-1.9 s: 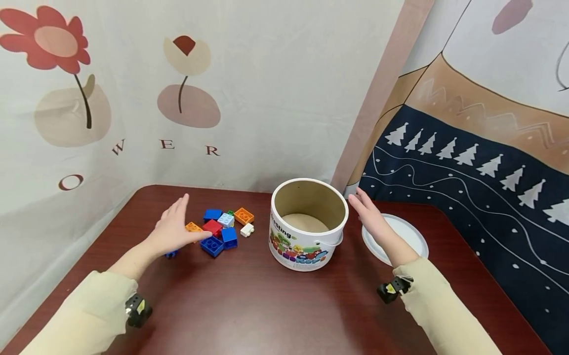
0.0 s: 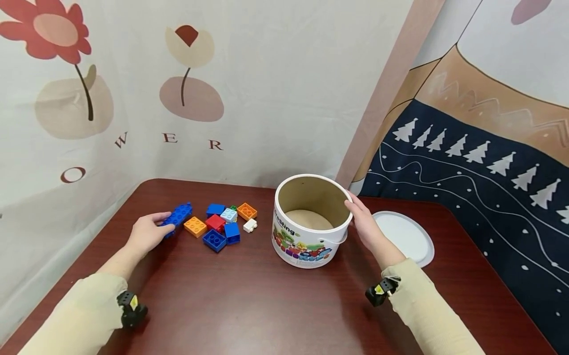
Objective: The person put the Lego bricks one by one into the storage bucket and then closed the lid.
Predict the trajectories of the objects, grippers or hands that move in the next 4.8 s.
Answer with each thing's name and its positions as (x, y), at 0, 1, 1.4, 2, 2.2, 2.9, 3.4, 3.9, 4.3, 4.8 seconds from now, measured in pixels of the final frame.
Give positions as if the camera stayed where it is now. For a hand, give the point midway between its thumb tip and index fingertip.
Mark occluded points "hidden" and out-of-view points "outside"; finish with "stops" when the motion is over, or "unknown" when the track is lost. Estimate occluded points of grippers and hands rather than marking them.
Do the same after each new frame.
long blue Lego plate: (178, 218) (222, 177) (255, 172) (293, 178) (303, 184) (318, 227) stops
left hand: (162, 219) (206, 179) (240, 172) (278, 177) (289, 184) (295, 182) (226, 181) (193, 212) (190, 221) (187, 229)

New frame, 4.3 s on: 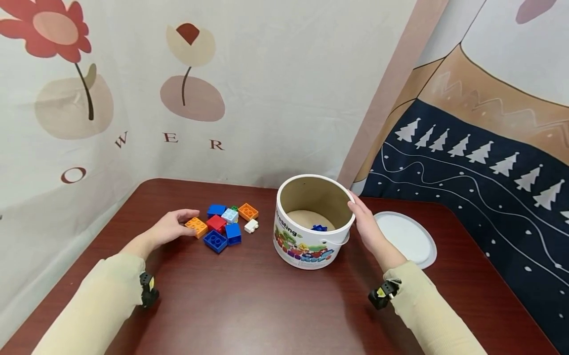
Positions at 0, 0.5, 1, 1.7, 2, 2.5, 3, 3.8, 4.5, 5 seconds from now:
orange Lego brick: (196, 227) (195, 229) (195, 223) (220, 196) (237, 191) (275, 183) (301, 188) (294, 219) stops
left hand: (191, 222) (188, 230) (190, 224) (214, 197) (231, 192) (269, 185) (294, 189) (274, 179) (207, 197) (207, 208)

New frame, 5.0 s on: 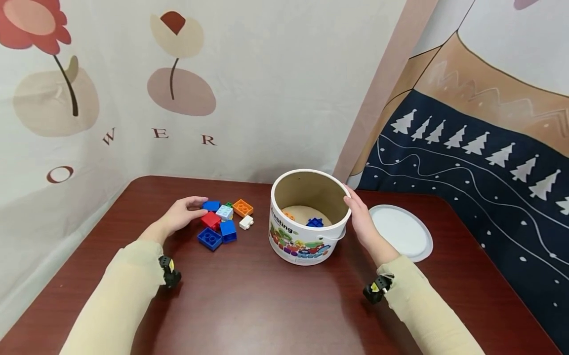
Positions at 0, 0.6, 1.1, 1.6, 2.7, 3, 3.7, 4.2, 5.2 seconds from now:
blue square Lego brick: (212, 206) (209, 204) (214, 191) (235, 179) (298, 185) (305, 189) hidden hidden hidden
left hand: (200, 205) (198, 202) (201, 188) (222, 176) (286, 181) (293, 186) (252, 179) (207, 203) (193, 221)

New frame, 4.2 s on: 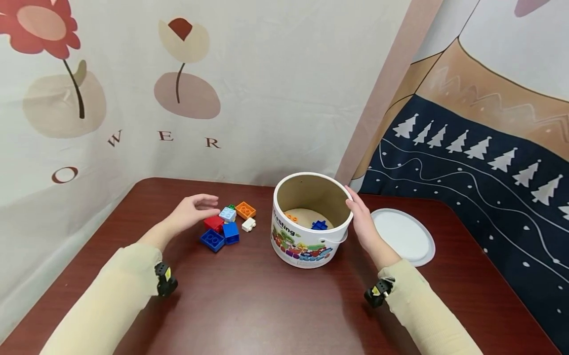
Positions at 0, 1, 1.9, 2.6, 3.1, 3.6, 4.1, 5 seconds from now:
red Lego brick: (214, 223) (205, 223) (211, 202) (241, 188) (276, 179) (300, 185) (310, 200) (328, 225)
left hand: (210, 204) (196, 222) (200, 200) (230, 185) (266, 179) (289, 184) (293, 188) (219, 206)

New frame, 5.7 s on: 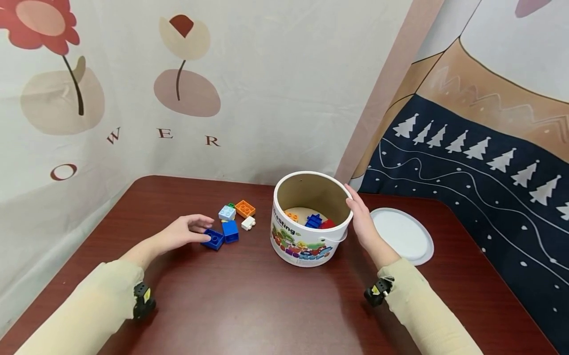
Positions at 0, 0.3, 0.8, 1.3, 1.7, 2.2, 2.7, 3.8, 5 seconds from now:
dark blue rectangular Lego brick: (212, 240) (211, 239) (212, 238) (213, 227) (221, 213) (234, 198) (259, 185) (300, 189) hidden
left hand: (204, 229) (204, 234) (203, 238) (205, 227) (211, 213) (226, 198) (251, 186) (291, 188) (235, 200)

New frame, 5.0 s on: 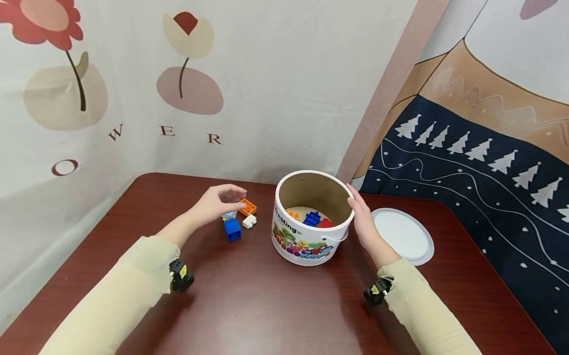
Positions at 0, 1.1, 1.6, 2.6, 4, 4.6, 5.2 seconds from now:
blue cube Lego brick: (232, 230) (232, 229) (232, 230) (244, 192) (310, 193) (308, 222) (308, 222)
left hand: (237, 199) (222, 227) (221, 227) (234, 189) (300, 189) (265, 183) (224, 201)

